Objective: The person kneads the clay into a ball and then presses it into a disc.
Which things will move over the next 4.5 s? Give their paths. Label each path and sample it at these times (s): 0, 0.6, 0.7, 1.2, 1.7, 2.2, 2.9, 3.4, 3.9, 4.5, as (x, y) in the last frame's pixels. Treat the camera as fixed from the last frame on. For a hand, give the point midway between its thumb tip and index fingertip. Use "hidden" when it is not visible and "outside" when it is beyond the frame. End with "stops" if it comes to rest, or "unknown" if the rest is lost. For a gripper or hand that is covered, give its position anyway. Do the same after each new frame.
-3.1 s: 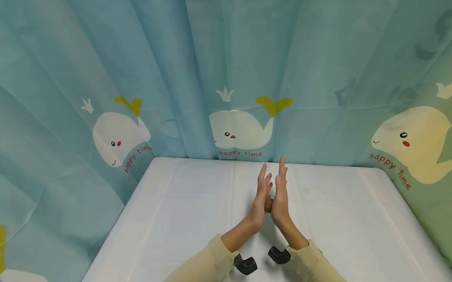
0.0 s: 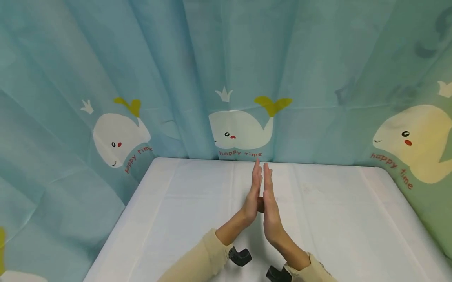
right hand: (267, 177) (261, 185) (261, 182) (265, 180) (274, 168) (268, 180) (264, 182) (272, 175) (282, 167) (284, 165)

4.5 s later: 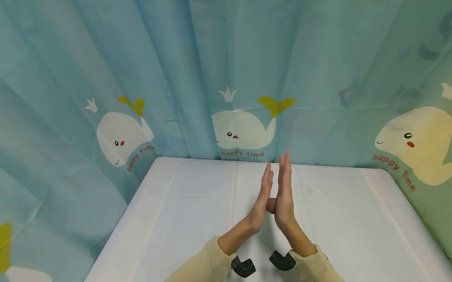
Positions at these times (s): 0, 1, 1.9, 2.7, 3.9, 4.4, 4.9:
brown clay ball: (272, 205) (261, 211) (272, 213) (276, 213) (268, 208) (259, 211) (270, 208)
left hand: (266, 171) (257, 167) (266, 178) (270, 178) (260, 170) (251, 163) (262, 169)
right hand: (287, 165) (273, 180) (284, 171) (292, 173) (282, 169) (265, 182) (277, 169)

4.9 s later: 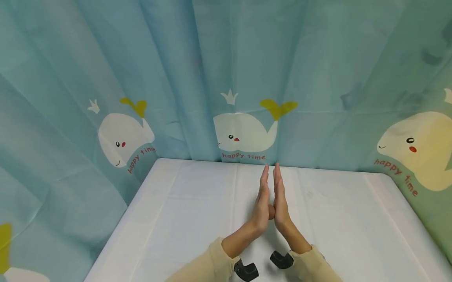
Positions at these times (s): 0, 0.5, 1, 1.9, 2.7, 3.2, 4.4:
left hand: (264, 172) (265, 175) (256, 166) (264, 174) (258, 173) (260, 172) (259, 168)

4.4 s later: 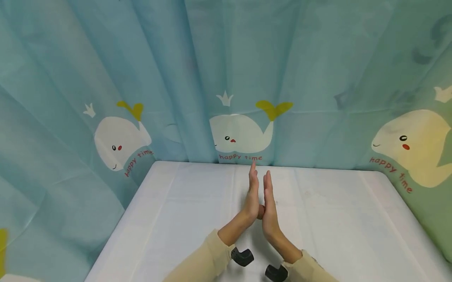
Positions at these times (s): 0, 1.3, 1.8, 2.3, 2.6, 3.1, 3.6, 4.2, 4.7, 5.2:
brown clay ball: (261, 211) (262, 211) (261, 210) (265, 207) (262, 207) (262, 209) (269, 204) (268, 201) (261, 203) (261, 201)
right hand: (271, 178) (271, 176) (271, 176) (277, 170) (269, 173) (271, 178) (283, 166) (279, 165) (269, 178) (269, 177)

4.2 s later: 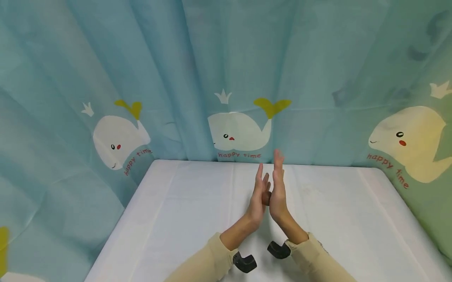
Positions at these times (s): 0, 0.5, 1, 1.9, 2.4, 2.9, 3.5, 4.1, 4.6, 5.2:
brown clay ball: (267, 198) (259, 200) (260, 198) (265, 192) (259, 198) (259, 200) (261, 205) (259, 207) (259, 210) (255, 205)
left hand: (260, 169) (252, 164) (252, 162) (259, 161) (256, 163) (253, 162) (257, 163) (255, 166) (251, 167) (249, 161)
right hand: (277, 162) (267, 175) (267, 174) (274, 165) (265, 170) (267, 172) (272, 179) (269, 177) stops

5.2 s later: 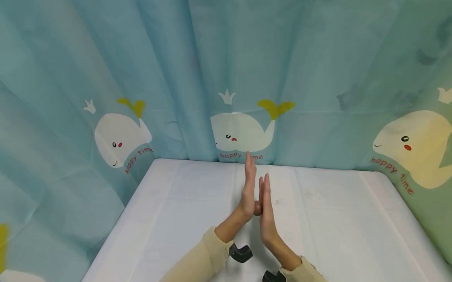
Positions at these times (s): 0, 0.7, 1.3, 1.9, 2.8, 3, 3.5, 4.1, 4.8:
brown clay ball: (257, 208) (259, 205) (260, 204) (263, 202) (265, 202) (261, 204) (260, 205) stops
left hand: (251, 162) (253, 164) (255, 166) (256, 165) (261, 164) (258, 165) (255, 161) (256, 163) (254, 166)
right hand: (271, 181) (268, 176) (262, 177) (268, 170) (271, 171) (267, 175) (268, 176) (268, 176) (263, 176)

